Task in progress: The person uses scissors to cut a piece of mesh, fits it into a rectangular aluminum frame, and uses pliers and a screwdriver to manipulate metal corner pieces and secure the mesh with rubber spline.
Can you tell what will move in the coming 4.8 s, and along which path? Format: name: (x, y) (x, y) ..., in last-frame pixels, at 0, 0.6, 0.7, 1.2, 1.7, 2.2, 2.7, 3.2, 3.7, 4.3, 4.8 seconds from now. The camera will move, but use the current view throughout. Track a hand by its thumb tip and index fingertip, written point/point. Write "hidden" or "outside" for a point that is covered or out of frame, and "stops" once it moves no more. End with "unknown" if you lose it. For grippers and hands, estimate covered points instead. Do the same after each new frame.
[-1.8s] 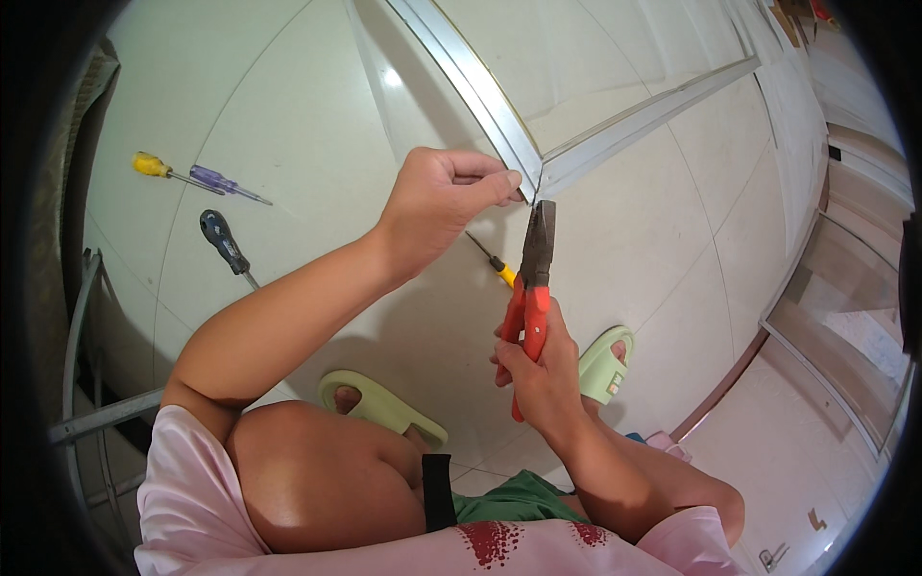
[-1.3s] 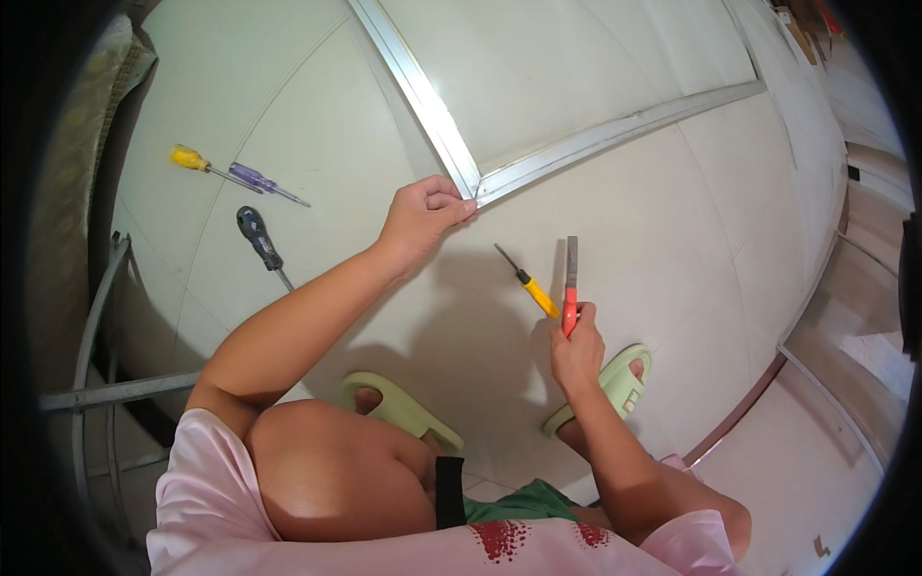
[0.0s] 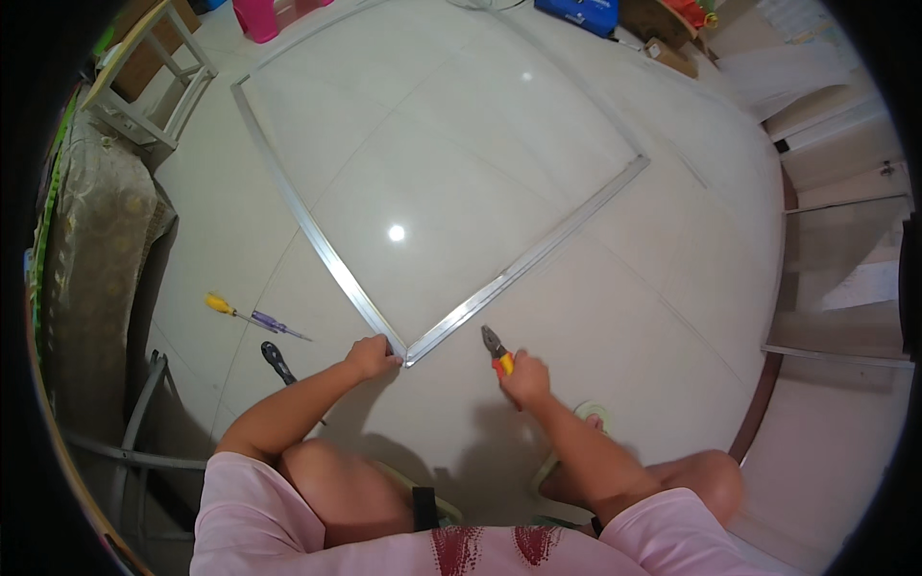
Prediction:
rectangular aluminum frame: (425, 151) (444, 153) (448, 160) (455, 168) (430, 143) stops
translucent white mesh sheet: (432, 151) (432, 151) (432, 151) (452, 170) (446, 136) (414, 136) (426, 145) (452, 142) (445, 159) (441, 174) (451, 151)
small yellow and black screwdriver: (498, 367) (592, 293) (597, 294) (623, 301) stops
left hand: (398, 359)/(383, 356) (476, 306)/(473, 275) (474, 310)/(472, 280) (424, 330)/(405, 322) (414, 295)/(399, 302) (361, 345)/(367, 344) (395, 343)/(395, 345) (386, 329)/(386, 331) (375, 348)/(371, 355) (386, 359)/(383, 366) (395, 341)/(393, 347)
right hand: (508, 373)/(517, 363) (598, 283)/(603, 276) (566, 255)/(573, 252) (563, 174)/(563, 166) (551, 195)/(549, 186) (525, 222)/(524, 224) (554, 161)/(560, 157) (588, 205)/(589, 210) (571, 211)/(576, 213) (582, 207)/(587, 215) (586, 211)/(589, 216)

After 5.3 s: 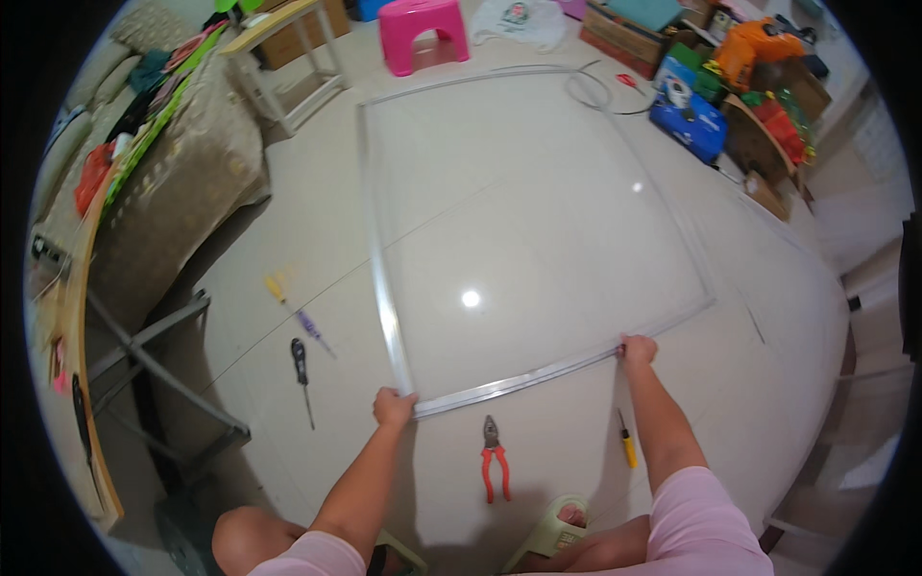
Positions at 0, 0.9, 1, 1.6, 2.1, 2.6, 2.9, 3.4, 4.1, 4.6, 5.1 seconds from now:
translucent white mesh sheet: (526, 223) (503, 234) (503, 235) (508, 237) (543, 228) (520, 239) (528, 220) (514, 217) (485, 263) (479, 284) (487, 265)
left hand: (416, 397)/(395, 396) (375, 419)/(362, 416) (377, 416)/(365, 416) (373, 427)/(366, 429) (431, 362)/(428, 353) (391, 397)/(384, 386) (407, 363)/(401, 343) (425, 359)/(413, 334) (361, 369)/(355, 374) (338, 375)/(334, 376) (342, 403)/(332, 391)
right hand: (621, 333)/(626, 338) (608, 367)/(614, 358) (607, 366)/(612, 356) (610, 352)/(626, 335) (693, 333)/(706, 319) (636, 345)/(654, 335) (643, 323)/(665, 305) (407, 286)/(417, 259) (519, 356)/(528, 355) (589, 382)/(604, 393) (556, 349)/(557, 338)

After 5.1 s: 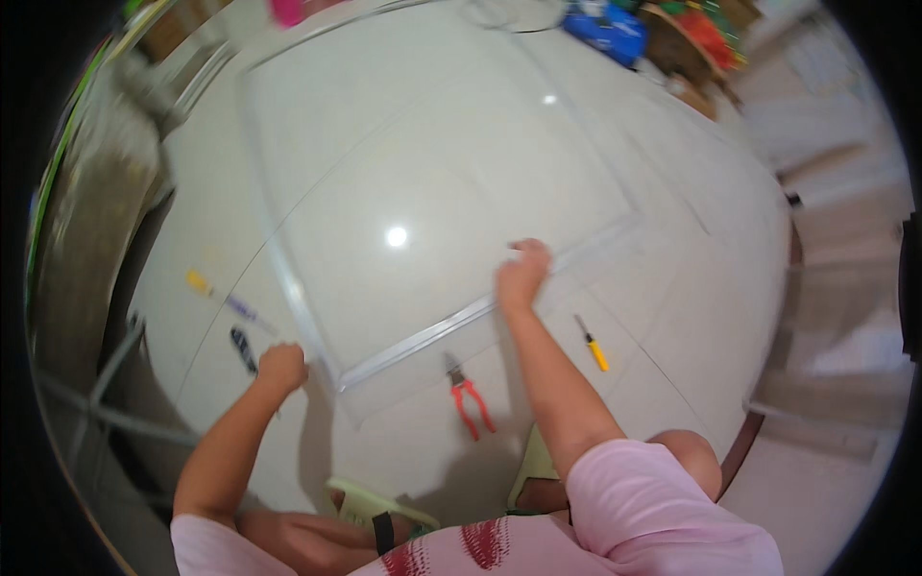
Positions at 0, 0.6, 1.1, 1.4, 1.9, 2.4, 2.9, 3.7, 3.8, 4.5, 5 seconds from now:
translucent white mesh sheet: (425, 187) (442, 134) stops
translucent white mesh sheet: (713, 173) (713, 173) (713, 173) (713, 173) (721, 205) (836, 231) (763, 183) stops
bunch of black rubber spline strips: hidden hidden hidden hidden hidden (740, 151) (740, 151) (704, 135) (705, 142) stops
left hand: (307, 370)/(294, 360) (529, 360)/(517, 365) (724, 249)/(720, 251) (680, 217)/(674, 222) (705, 170)/(705, 170) (879, 241)/(876, 239) (795, 179)/(791, 176) (646, 194)/(646, 209) (654, 188)/(653, 194) (699, 150)/(699, 146) (697, 157)/(692, 144)
right hand: (516, 261)/(514, 249) (648, 380)/(647, 382) (749, 333)/(746, 334) (746, 274)/(739, 277) (724, 223)/(711, 224) (850, 221)/(860, 237) (784, 188)/(780, 186) (698, 145)/(696, 140) (705, 138)/(704, 131) (706, 146)/(700, 131) (705, 155)/(703, 148)

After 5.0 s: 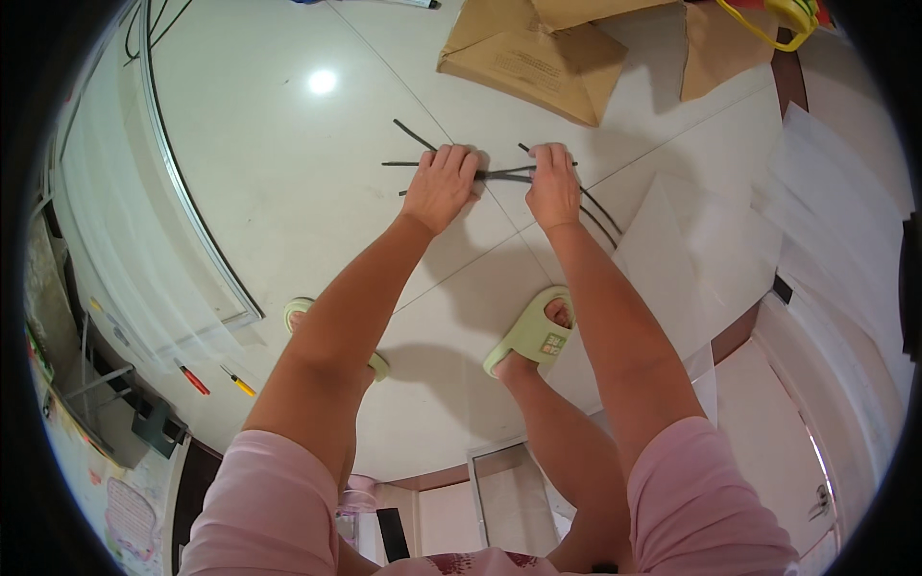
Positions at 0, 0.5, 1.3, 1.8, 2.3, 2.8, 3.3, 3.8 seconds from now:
bunch of black rubber spline strips: (483, 174) (381, 185) hidden hidden (60, 198) hidden hidden hidden
long black rubber spline: (150, 29) (150, 29) (150, 29) (150, 29) (165, 18) hidden hidden hidden
left hand: (475, 187)/(473, 158) (383, 194)/(384, 181) (69, 420)/(83, 423) unknown
right hand: (538, 174)/(534, 160) (590, 163)/(595, 166) (49, 342)/(57, 338) (114, 78)/(120, 66) (184, 22)/(176, 17) unknown

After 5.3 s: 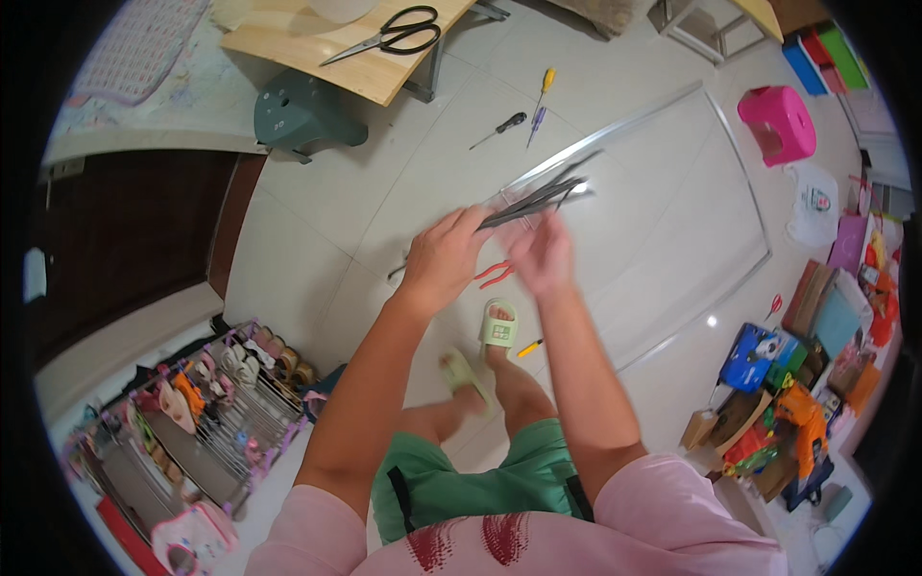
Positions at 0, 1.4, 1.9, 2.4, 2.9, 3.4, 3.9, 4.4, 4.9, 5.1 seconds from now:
translucent white mesh sheet: (648, 230) (648, 230) (648, 230) (648, 230) (604, 230) (625, 228) (632, 237) (629, 218) (604, 226) (601, 228)
purple screwdriver: (536, 124) (536, 124) (528, 129) (561, 180) (493, 254) (495, 265) (490, 263) (544, 256) (544, 279) (529, 279)
bunch of black rubber spline strips: (511, 213) (490, 125) stops
long black rubber spline: (545, 194) (552, 101) (546, 108) (551, 127) (565, 131) (562, 120) (584, 155) (569, 127) (563, 150) (561, 150)
left hand: (479, 230)/(480, 219) (479, 123)/(481, 117) (479, 189)/(473, 179) (513, 180)/(508, 172) (517, 178)/(510, 172) (507, 192)/(508, 177) (526, 188)/(538, 190) (530, 159)/(527, 156) (525, 174)/(518, 169) (519, 155)/(523, 139)
right hand: (546, 206)/(518, 191) (524, 140)/(531, 138) (518, 143)/(527, 145) (564, 186)/(564, 183) (513, 234)/(505, 242) (519, 264)/(515, 270) (509, 264)/(510, 265) (561, 253)/(559, 254) (562, 269)/(560, 273) (541, 257)/(537, 263)

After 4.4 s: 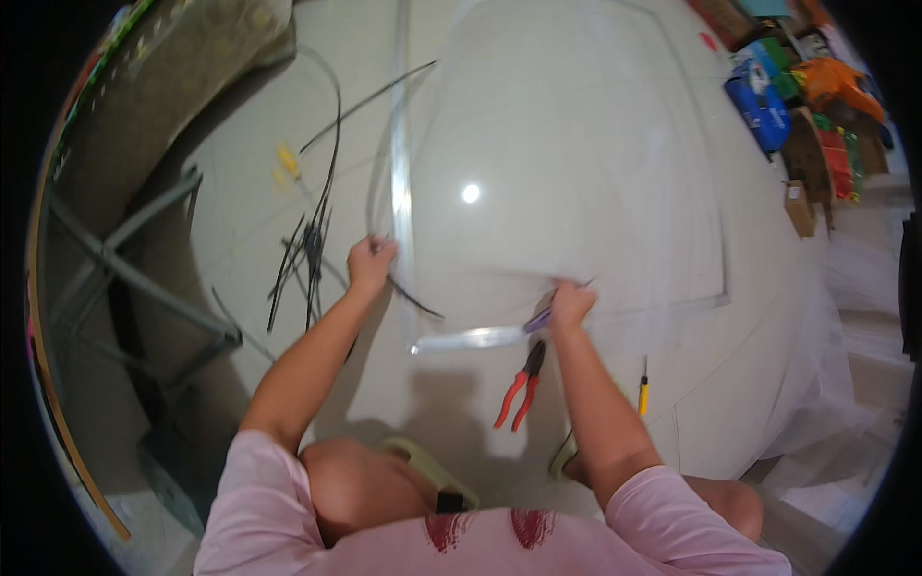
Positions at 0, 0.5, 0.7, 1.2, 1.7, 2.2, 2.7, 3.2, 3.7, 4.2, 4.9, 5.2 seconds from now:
translucent white mesh sheet: (555, 151) (539, 195) (543, 200) (568, 185) (553, 158) (554, 196) (537, 206) (502, 205) (401, 225) (401, 225) (454, 238) (446, 243)
purple screwdriver: (547, 314) (579, 332) (571, 363) (651, 206) (594, 162) (611, 154) (537, 230) (438, 331) (421, 353) (483, 283) (475, 331) (448, 287)
long black rubber spline: (377, 158) (408, 186) (407, 190) (441, 108) (421, 100) (430, 156) (416, 200) (410, 198) (404, 128) (479, 129) (466, 184) (463, 194)
left hand: (390, 247)/(385, 247) (409, 266)/(398, 270) (375, 258)/(356, 239) (484, 299)/(513, 272) (509, 293)/(518, 242) (436, 273)/(439, 260) (401, 319)/(399, 311) (361, 302)/(359, 305) (392, 371)/(395, 370) (405, 323)/(399, 302) (408, 312)/(395, 296) (408, 311)/(395, 304)
right hand: (556, 280)/(555, 285) (576, 291)/(579, 297) (546, 317)/(549, 325) (626, 212)/(645, 214) (604, 163)/(601, 130) (598, 161)/(616, 140) (495, 319)/(485, 301) (442, 350)/(436, 319) (371, 319)/(382, 325) (430, 239)/(435, 240) (431, 300)/(439, 296) (447, 299)/(451, 295)

